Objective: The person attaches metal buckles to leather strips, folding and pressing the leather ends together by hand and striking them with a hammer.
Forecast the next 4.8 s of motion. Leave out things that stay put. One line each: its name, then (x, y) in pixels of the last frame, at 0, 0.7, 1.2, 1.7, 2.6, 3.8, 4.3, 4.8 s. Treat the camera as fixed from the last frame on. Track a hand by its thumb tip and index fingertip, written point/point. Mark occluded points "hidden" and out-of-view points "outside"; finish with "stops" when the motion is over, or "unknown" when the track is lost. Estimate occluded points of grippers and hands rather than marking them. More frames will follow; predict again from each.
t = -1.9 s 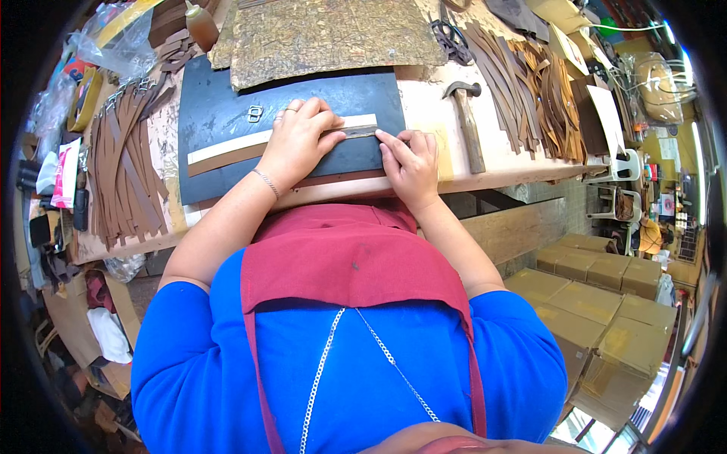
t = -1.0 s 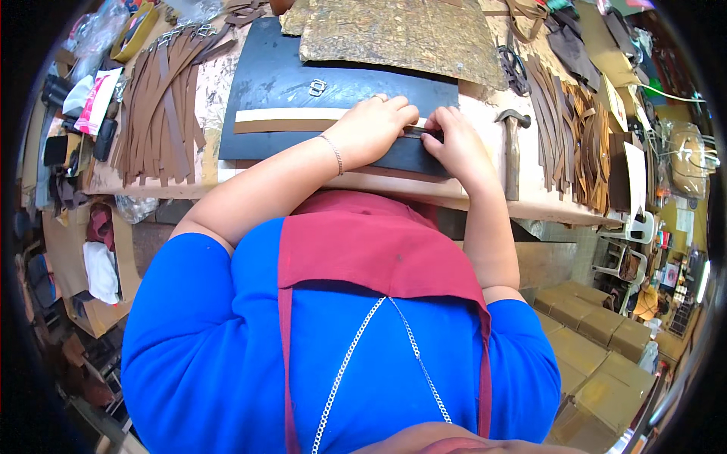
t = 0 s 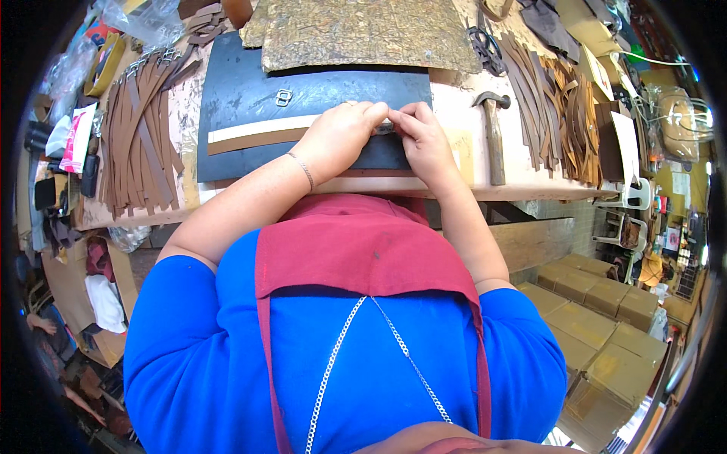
brown leather strip: (300, 134) (296, 135) (294, 136) (294, 135) (296, 134) (276, 145) (223, 169) (301, 88)
rectangular metal buckle: (284, 95) (284, 95) (284, 95) (284, 95) (284, 95) (284, 95) (286, 95) (348, 69)
left hand: (370, 130)/(374, 125) (371, 131)/(378, 125) (370, 131)/(378, 126) (371, 131)/(376, 127) (368, 128)/(374, 117) (362, 126)/(365, 110) (306, 150)/(308, 145) (299, 95)/(302, 95)
right hand: (401, 130)/(383, 113) (393, 137)/(397, 134) (391, 140)/(392, 132) (389, 141)/(390, 132) (386, 135)/(392, 114) (384, 112)/(380, 105) (297, 96)/(295, 89) (350, 62)/(359, 63)

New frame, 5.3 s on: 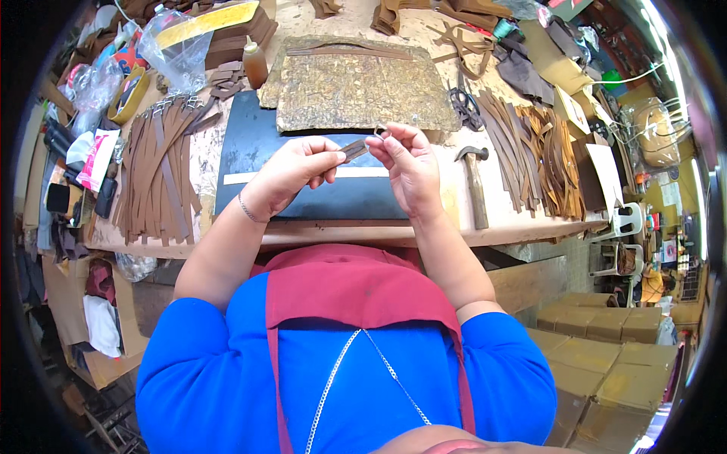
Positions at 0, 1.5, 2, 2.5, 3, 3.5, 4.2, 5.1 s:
brown leather strip: (350, 151) (364, 156) (369, 160) (370, 161) (366, 174) (369, 180) (354, 178) (291, 188)
rectangular metal buckle: (381, 133) (362, 160) (366, 162) (370, 165) (377, 178) (378, 176) (384, 174) (378, 182)
left hand: (341, 156)/(341, 164) (357, 159)/(356, 171) (361, 163)/(359, 174) (364, 166)/(362, 174) (370, 179)/(363, 183) (369, 176)/(366, 184) (372, 186)/(367, 177) (355, 188)/(358, 177)
right hand: (390, 140)/(388, 129) (363, 173)/(381, 143) (369, 173)/(382, 141) (371, 176)/(376, 142) (386, 175)/(374, 163) (385, 179)/(383, 169) (388, 181)/(385, 169) (383, 186)/(386, 181)

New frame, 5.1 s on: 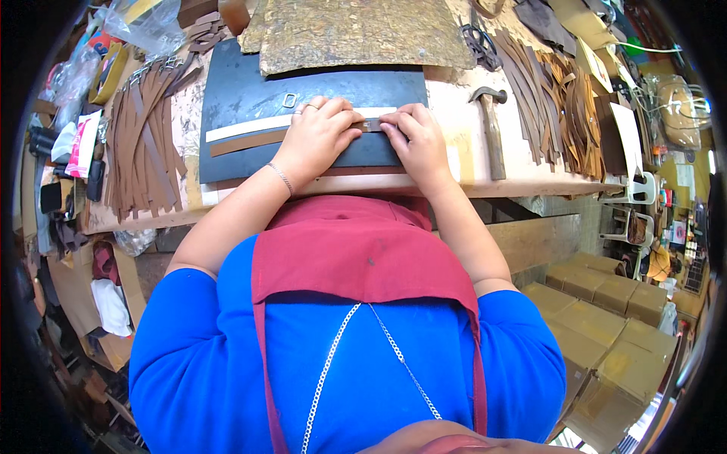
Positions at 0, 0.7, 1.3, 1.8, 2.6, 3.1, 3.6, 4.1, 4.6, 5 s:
brown leather strip: (282, 136) (276, 135) (276, 135) (277, 133) (288, 132) (275, 129) (264, 137) (265, 141) (268, 151) (351, 121)
white template strip: (289, 120) (289, 120) (289, 120) (289, 120) (289, 120) (282, 118) (274, 115) (278, 114) (285, 110) (285, 110)
left hand: (354, 132)/(358, 119) (350, 126)/(354, 116) (350, 126)/(353, 115) (355, 128)/(357, 118) (358, 129)/(363, 116) (351, 121)/(352, 117) (351, 119)/(353, 111) (347, 109)/(355, 88) (357, 123)/(363, 107) (365, 131)/(367, 128)
right hand: (387, 129)/(390, 122) (385, 134)/(388, 128) (385, 135)/(383, 126) (392, 137)/(379, 123) (384, 131)/(386, 115) (388, 129)/(383, 117) (389, 121)/(387, 115) (368, 139)/(374, 122) (392, 143)/(389, 128) (378, 136)/(381, 119)

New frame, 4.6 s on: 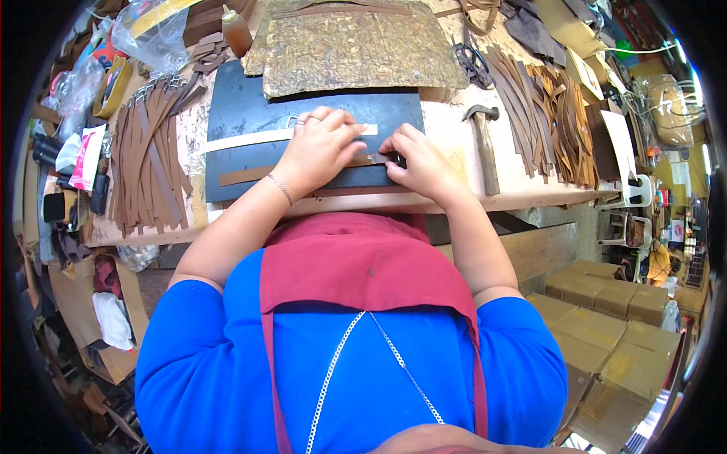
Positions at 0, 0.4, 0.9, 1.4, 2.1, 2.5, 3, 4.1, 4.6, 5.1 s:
brown leather strip: (270, 173) (350, 143) (369, 138) (358, 150) (360, 148) (360, 140) (362, 142) (362, 141) (363, 139) (382, 154)
rectangular metal buckle: (371, 144) (373, 138) (388, 132) (383, 144) (384, 144) (389, 139) (399, 140) (394, 139) (396, 139) (406, 155)
left hand: (356, 145)/(361, 130) (364, 153)/(365, 150) (367, 146)/(370, 144) (383, 160)/(384, 135) (381, 159)/(385, 130) (382, 154)/(394, 128) (388, 159)/(399, 125) (387, 159)/(394, 125) (388, 158)/(397, 124) (389, 171)/(407, 135)
right hand: (390, 163)/(386, 149) (376, 157)/(379, 141) (408, 128)/(405, 129) (403, 138)/(406, 144) (409, 136)/(413, 134) (398, 145)/(410, 130) (406, 140)/(419, 130) (412, 147)/(426, 133) (418, 149)/(428, 135) (415, 147)/(419, 123)

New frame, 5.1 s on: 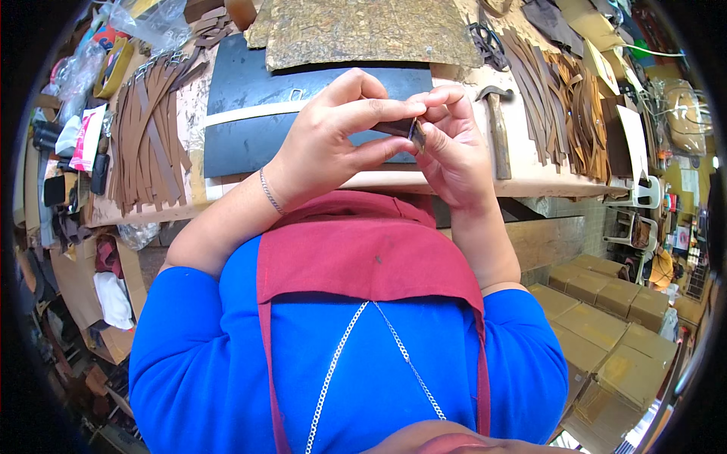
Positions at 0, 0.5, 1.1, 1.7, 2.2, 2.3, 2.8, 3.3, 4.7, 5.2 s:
brown leather strip: (389, 128) (350, 123) (351, 124) (359, 130) (316, 136) (305, 129) (286, 133) (288, 127) stops
rectangular metal buckle: (415, 129) hidden hidden hidden hidden hidden (394, 120) (389, 118) stops
left hand: (396, 146)/(416, 108) (373, 132)/(384, 108) (374, 133)/(377, 119) (386, 141)/(378, 131) (299, 143)/(291, 135) (283, 137)/(276, 127) (352, 128)/(358, 115) (359, 122)/(366, 112) stops
right hand: (424, 122)/(430, 97) (414, 126)/(413, 116) (410, 132)/(413, 123) (416, 135)/(416, 119) (397, 131)/(394, 126) (387, 129)/(387, 123) (397, 132)/(400, 115) (393, 128)/(399, 111) (388, 128)/(394, 113) (389, 129)/(389, 114)

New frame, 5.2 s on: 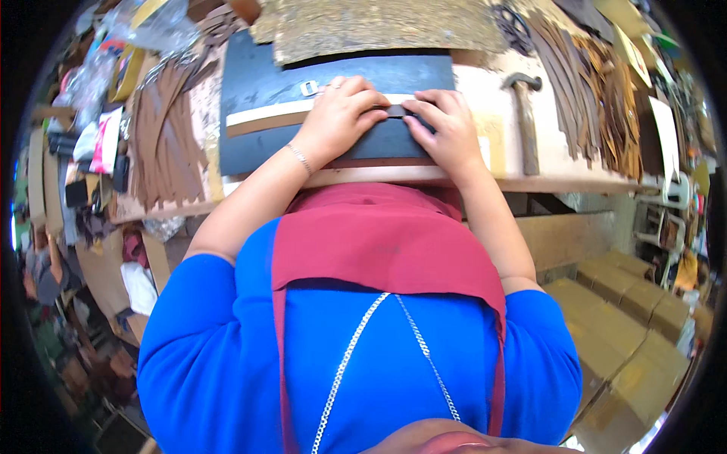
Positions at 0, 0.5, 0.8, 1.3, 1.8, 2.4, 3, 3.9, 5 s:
claw hammer with wooden handle: (526, 123) (526, 123) (526, 123) (526, 123) (526, 123) (526, 123) (532, 114) (446, 110) (528, 136)
left hand: (381, 115)/(382, 104) (387, 116)/(387, 103) (374, 112)/(376, 105) (293, 157)/(288, 128) (300, 149)/(283, 118) (382, 130)/(388, 113) (366, 129)/(378, 121) (360, 123)/(366, 120) (116, 93)/(115, 95)
right hand: (409, 119)/(409, 104) (414, 123)/(404, 109) (416, 127)/(399, 109) (426, 127)/(406, 109) (427, 127)/(406, 109) (422, 120)/(406, 107) (523, 123)/(537, 102) (434, 136)/(435, 88) (417, 115)/(416, 89)

